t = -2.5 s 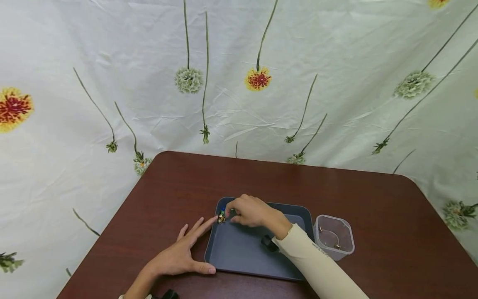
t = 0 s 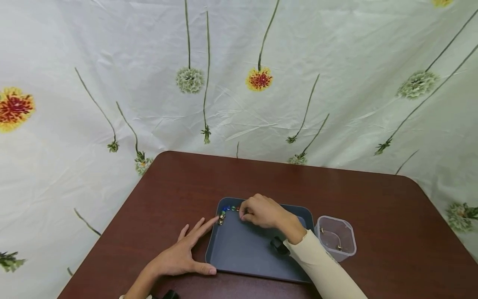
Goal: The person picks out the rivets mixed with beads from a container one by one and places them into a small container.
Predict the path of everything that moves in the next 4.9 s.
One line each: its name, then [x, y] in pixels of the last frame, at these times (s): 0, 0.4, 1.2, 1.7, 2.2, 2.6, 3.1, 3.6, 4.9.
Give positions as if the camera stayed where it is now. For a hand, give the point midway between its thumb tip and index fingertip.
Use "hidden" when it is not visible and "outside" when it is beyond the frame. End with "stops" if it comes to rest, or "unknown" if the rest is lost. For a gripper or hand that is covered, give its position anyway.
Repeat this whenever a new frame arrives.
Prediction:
right hand: [231, 218] [239, 217] [263, 219] [280, 222] [297, 225] [308, 228] [315, 229] [315, 228] [284, 222]

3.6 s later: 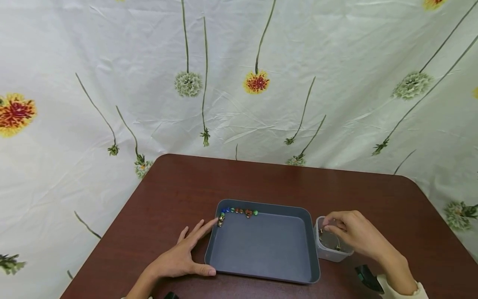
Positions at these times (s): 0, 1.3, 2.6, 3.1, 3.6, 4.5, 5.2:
right hand: [314, 228] [282, 223] [240, 219] [226, 218] [216, 219] [213, 222] [214, 225]

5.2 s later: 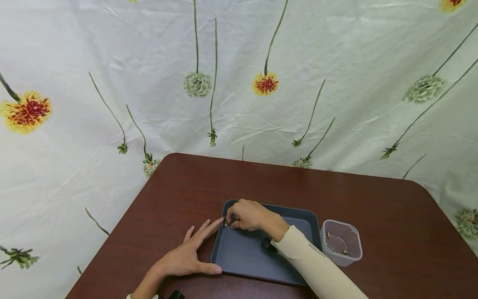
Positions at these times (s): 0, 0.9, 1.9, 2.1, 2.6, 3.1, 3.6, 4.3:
right hand: [220, 225] [226, 224] [250, 218] [255, 221] [277, 225] [303, 229] [314, 234] [322, 233]

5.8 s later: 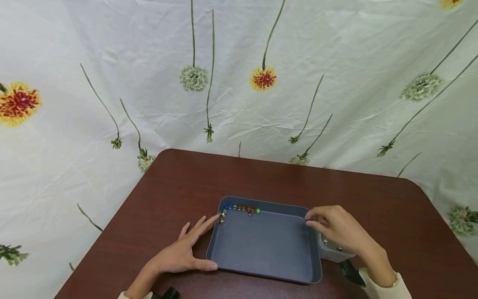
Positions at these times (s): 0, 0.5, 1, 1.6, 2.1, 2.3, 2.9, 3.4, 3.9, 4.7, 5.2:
right hand: [295, 223] [268, 220] [252, 223] [229, 218] [216, 220] [214, 220] [214, 220] [215, 219] [220, 217] [242, 208] [262, 207]

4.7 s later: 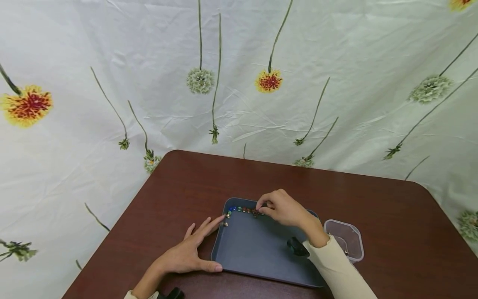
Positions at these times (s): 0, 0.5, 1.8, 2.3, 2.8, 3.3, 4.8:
right hand: [247, 209] [267, 209] [313, 222] [320, 227] [324, 229] [315, 227] [240, 219]

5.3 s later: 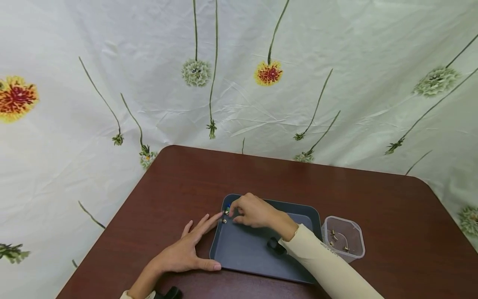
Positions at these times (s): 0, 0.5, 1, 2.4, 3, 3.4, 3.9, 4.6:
small gold rivet: [225, 221] [225, 222] [224, 221] [255, 213] [282, 212] [302, 215] [330, 226] hidden
right hand: [221, 219] [214, 222] [213, 222] [245, 214] [270, 215] [292, 218] [319, 227] [236, 212]

